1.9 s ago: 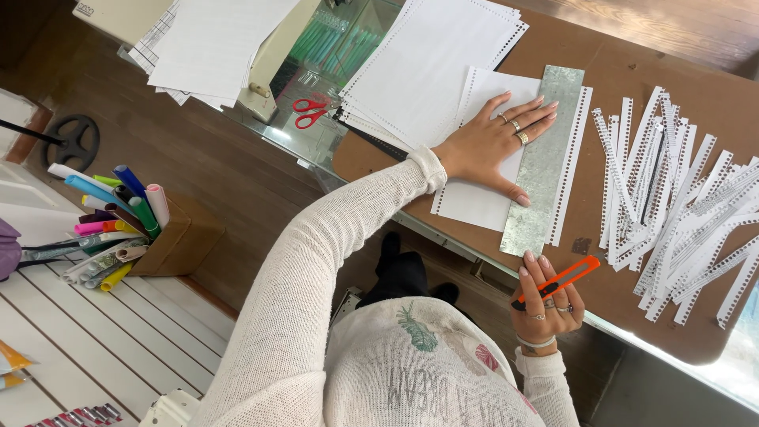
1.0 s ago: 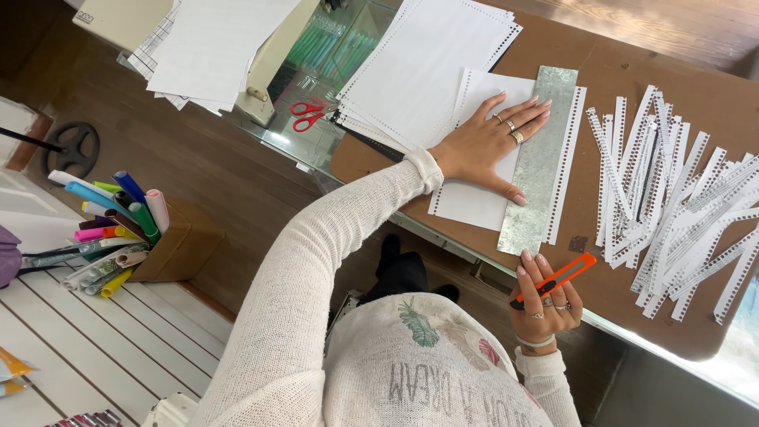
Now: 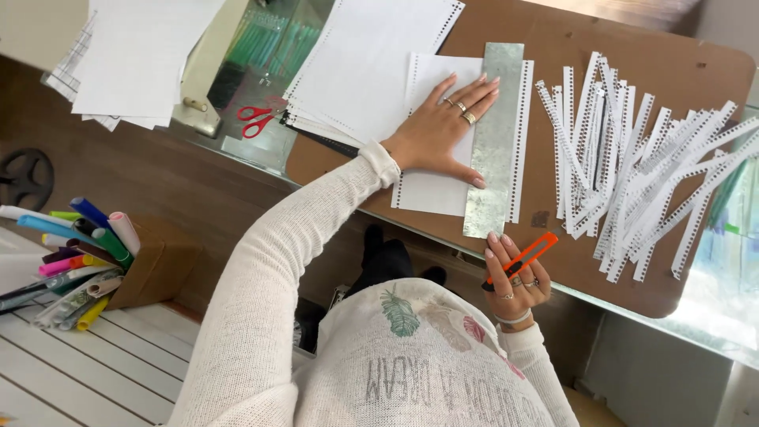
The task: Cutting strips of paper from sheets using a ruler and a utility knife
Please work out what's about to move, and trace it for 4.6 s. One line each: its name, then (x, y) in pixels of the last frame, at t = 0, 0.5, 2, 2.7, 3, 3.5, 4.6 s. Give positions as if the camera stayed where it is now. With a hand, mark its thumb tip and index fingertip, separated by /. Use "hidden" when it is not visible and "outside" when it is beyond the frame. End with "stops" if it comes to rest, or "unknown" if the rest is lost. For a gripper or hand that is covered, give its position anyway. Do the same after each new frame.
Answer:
orange utility knife: (522, 261) (527, 264) (531, 259) (530, 244) (560, 113) (538, 88) (517, 182)
left hand: (486, 190)/(498, 90) (487, 193)/(499, 92) (490, 196)/(502, 94) (490, 197)/(503, 94) (490, 203)/(510, 91) (486, 206)/(507, 98) (483, 205)/(501, 105)
right hand: (498, 255)/(486, 252) (498, 254)/(490, 255) (500, 252)/(494, 254) (485, 300)/(496, 250) (554, 139)/(555, 99) (540, 106)/(546, 79) (520, 209)/(525, 180)

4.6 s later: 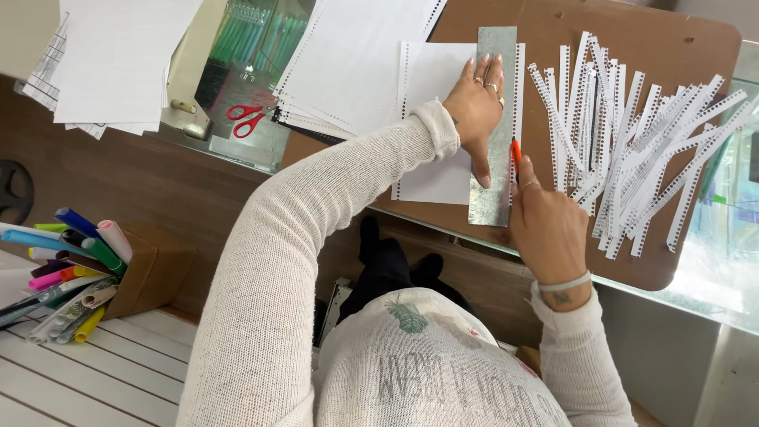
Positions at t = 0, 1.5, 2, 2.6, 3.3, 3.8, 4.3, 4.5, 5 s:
orange utility knife: (518, 164) (541, 201) (659, 276) (496, 230) (644, 285) (657, 300) (632, 289) (584, 244) (496, 207)
metal ruler: (493, 126) (494, 124) (499, 130) (500, 159) (595, 178) (593, 179) (582, 157) (558, 134) (502, 136)
white perforated paper sheet: (457, 123) (450, 116) (450, 125) (459, 120) (461, 118) (449, 20) (431, 125) (470, 130) (470, 136)
perforated paper strip: (519, 113) (532, 102) hidden hidden hidden hidden hidden hidden hidden
left hand: (484, 189)/(496, 86) (493, 177)/(523, 121) (594, 140)/(618, 94) (441, 110)/(437, 10) (440, 105)/(433, 30) outside (461, 179)/(476, 188) (500, 182)/(511, 186) (426, 190)/(445, 188)
right hand: (522, 190)/(525, 161) (565, 224)/(551, 202) (614, 291)/(598, 269) (487, 245)/(491, 252) (627, 276)/(620, 279) (630, 284)/(627, 291) (614, 278)/(605, 281) (580, 243)/(564, 238) (491, 226)/(490, 215)

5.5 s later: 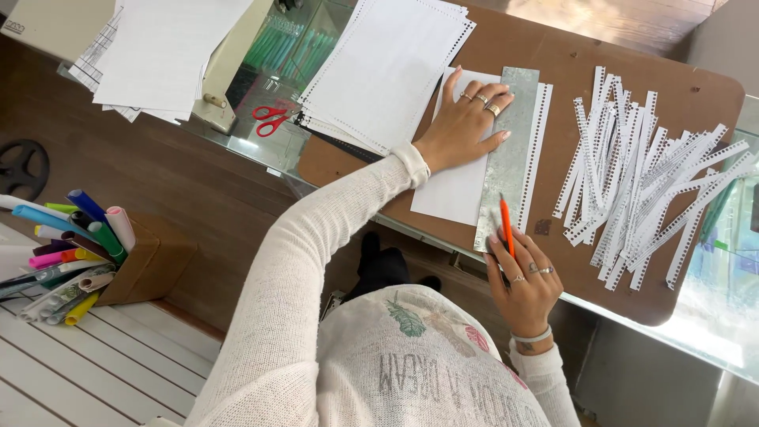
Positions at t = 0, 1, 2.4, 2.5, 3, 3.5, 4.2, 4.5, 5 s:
orange utility knife: (508, 230) (505, 251) (507, 267) (507, 269) (508, 266) stops
left hand: (505, 135)/(510, 100) (514, 151)/(522, 100) (504, 202)/(528, 102) (504, 202)/(528, 102) (504, 202)/(528, 101) (503, 201)/(529, 102) (505, 199)/(527, 103) (501, 209)/(528, 102) (503, 210)/(529, 102)
right hand: (486, 251)/(490, 239) (507, 264)/(489, 252) (499, 266)/(499, 254) (498, 266)/(498, 255) (495, 267)/(498, 254) (492, 266)/(497, 254) (490, 267)/(495, 258) (492, 266)/(496, 258) (496, 265)/(498, 252)

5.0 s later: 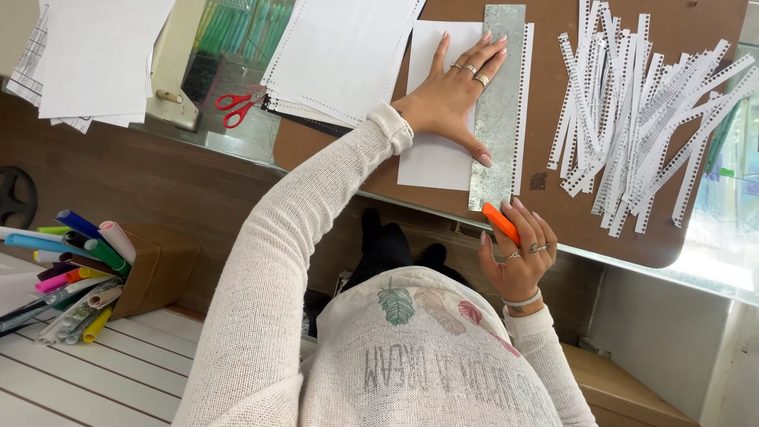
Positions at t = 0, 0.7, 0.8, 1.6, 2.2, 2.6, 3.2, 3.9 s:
orange utility knife: (504, 224) (500, 225) (503, 224) (535, 49) (526, 94) (510, 179) (544, 217) (552, 207)
perforated paper strip: hidden hidden hidden hidden (518, 110) (518, 110) (518, 110) (544, 167)
left hand: (490, 170)/(505, 49) (488, 171)/(503, 50) (488, 171)/(504, 51) (487, 173)/(503, 62) (484, 174)/(502, 61) (484, 173)/(490, 86) (484, 173)/(506, 53) (507, 142)/(538, 72)
right hand: (489, 229)/(490, 215) (481, 233)/(487, 217) (482, 237)/(491, 216) (534, 65)/(532, 32) (531, 108)/(521, 91) (507, 203)/(514, 166) (538, 231)/(547, 197) (547, 222)/(561, 188)

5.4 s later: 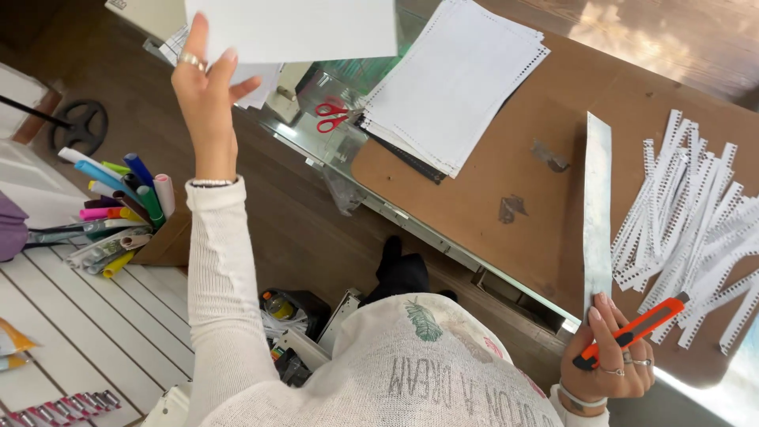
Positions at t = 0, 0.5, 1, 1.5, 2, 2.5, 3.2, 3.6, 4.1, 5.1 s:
orange utility knife: (632, 331) (604, 310) (597, 300) (650, 314) (698, 349) (574, 289) (562, 271) (569, 276) (573, 278) (699, 228)
metal ruler: (598, 213) (581, 211) (586, 205) (612, 214) (647, 209) (568, 194) (572, 184) (576, 179) stops
white perforated paper sheet: (296, 24) (245, 44) (266, 33) stops
white perforated paper sheet: (457, 85) (457, 85) (463, 92) (461, 87) (490, 126) (510, 155) stops
left hand: (242, 53)/(206, 19) (250, 85)/(188, 75) (414, 116)/(363, 79) (415, 120)/(374, 80) (407, 80)/(399, 78) (464, 94)/(443, 93) (569, 200)/(586, 142) (565, 216)/(587, 138) (562, 221)/(587, 138) (562, 224)/(586, 138)
right hand: (600, 308)/(588, 314) (574, 299)/(563, 299) (572, 291)/(563, 289) (619, 297)/(607, 302) (665, 339)/(658, 325) (550, 281)/(545, 275) (523, 270)/(540, 259) (529, 275)/(546, 262) (522, 277)/(551, 265) (679, 248)/(720, 203)

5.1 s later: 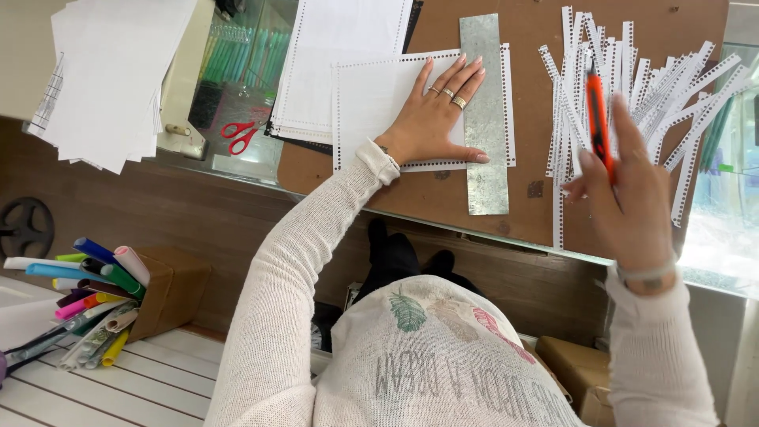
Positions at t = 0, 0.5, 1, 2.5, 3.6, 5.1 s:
orange utility knife: (599, 125) (522, 65) (517, 67) (533, 156) (561, 239) (504, 212)
metal ruler: (484, 114) (487, 116) (486, 117) (480, 117) (503, 142) (483, 127)
white perforated paper sheet: (423, 109) (424, 113) (423, 115) (413, 113) (410, 115) (445, 121)
short perforated paper strip: hidden (511, 110) (511, 110) (509, 107) (543, 95) (543, 95)
left hand: (490, 162)/(483, 70) (490, 173)/(488, 68) (490, 173)/(487, 80) (488, 173)/(486, 67) (414, 84)/(401, 60) (476, 150)/(480, 86)
right hand: (588, 151)/(609, 94) (521, 81)/(522, 44) (517, 86)/(513, 51) (537, 178)/(539, 142) (536, 224)/(535, 228) (460, 225)/(475, 212)

